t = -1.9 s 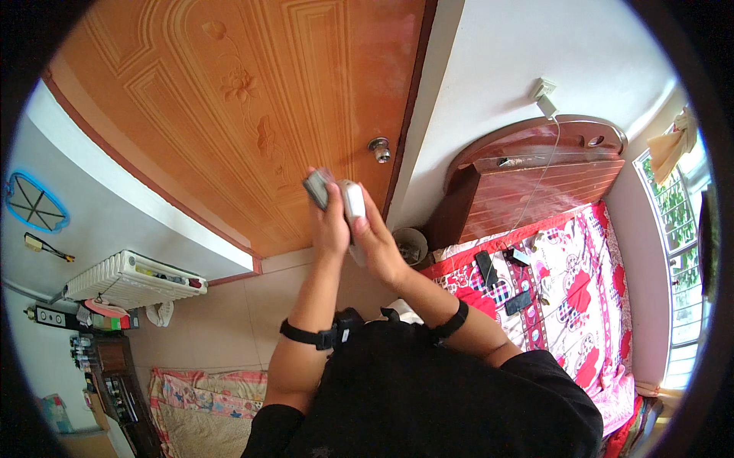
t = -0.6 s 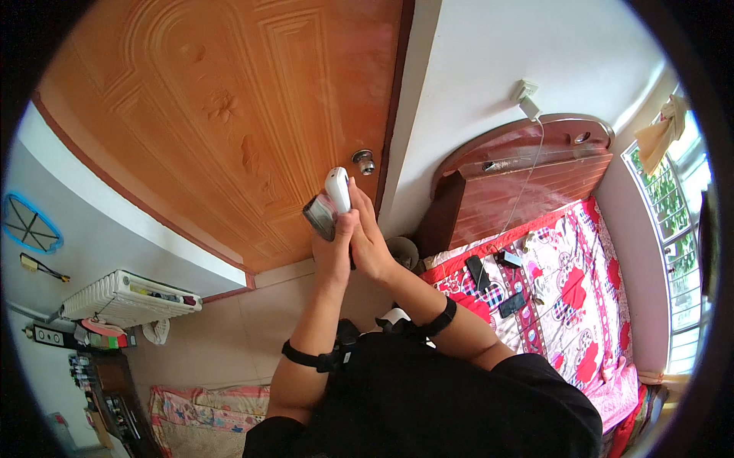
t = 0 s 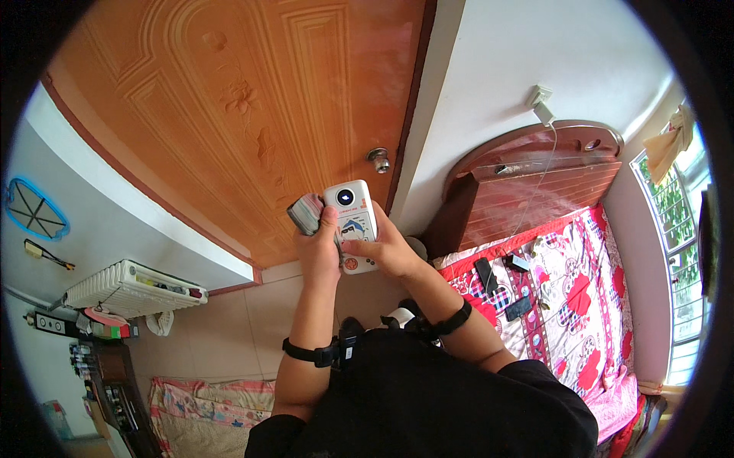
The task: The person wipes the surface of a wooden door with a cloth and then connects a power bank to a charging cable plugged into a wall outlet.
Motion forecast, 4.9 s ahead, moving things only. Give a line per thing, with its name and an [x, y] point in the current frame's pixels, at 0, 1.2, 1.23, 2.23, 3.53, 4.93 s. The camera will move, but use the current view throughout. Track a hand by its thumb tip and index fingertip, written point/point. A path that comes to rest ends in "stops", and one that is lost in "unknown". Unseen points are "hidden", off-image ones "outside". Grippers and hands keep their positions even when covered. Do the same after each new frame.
white power bank with stickers: [353, 226] [343, 211] [344, 209] [473, 207] [540, 161] [541, 155]
folded gray and pink cloth: [306, 213] [316, 191] [316, 189] [390, 238] [494, 191] [482, 206]
left hand: [330, 207]/[324, 201] [316, 208]/[323, 180] [314, 207]/[323, 178] [383, 215]/[391, 218] [500, 182]/[494, 191] [490, 200]/[482, 206]
right hand: [346, 247]/[350, 203] [349, 237]/[358, 198] [353, 226]/[362, 188] [479, 213]/[455, 210] [525, 176]/[526, 182] [522, 166]/[533, 179]

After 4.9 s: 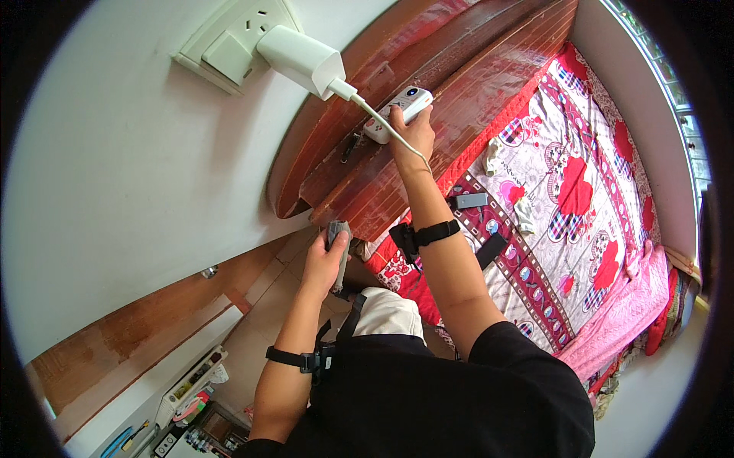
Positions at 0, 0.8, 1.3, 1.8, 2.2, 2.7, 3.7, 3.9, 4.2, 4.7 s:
folded gray and pink cloth: [339, 246] [331, 247] [333, 229] [334, 234] [328, 236] [302, 245] [305, 141] [348, 104] [303, 188] [352, 174]
left hand: [345, 232]/[346, 231] [334, 235]/[338, 232] [338, 219]/[337, 215] [339, 224]/[338, 220] [333, 225]/[331, 220] [286, 227]/[304, 214] [280, 252]/[290, 242] [278, 258]/[287, 255] [267, 259]/[275, 287] [251, 257]/[269, 275]
right hand: [394, 108]/[432, 106] [394, 108]/[436, 106] [395, 107]/[431, 106] [393, 108]/[426, 107] [393, 109]/[424, 106] [349, 196]/[352, 180] [315, 144]/[312, 116] [341, 100]/[345, 86] [311, 198]/[307, 176] [347, 190]/[354, 167]

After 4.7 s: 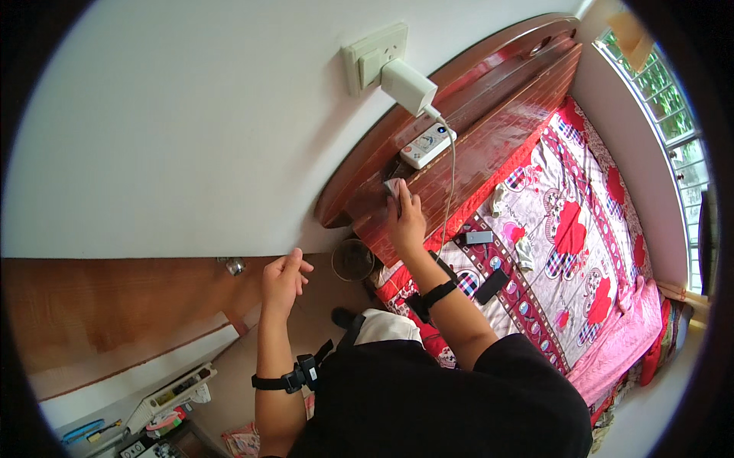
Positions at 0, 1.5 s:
folded gray and pink cloth: [393, 191] [373, 245]
left hand: [298, 248]/[309, 269] [249, 301]/[267, 310]
right hand: [387, 205]/[396, 186] [374, 259]/[385, 247]

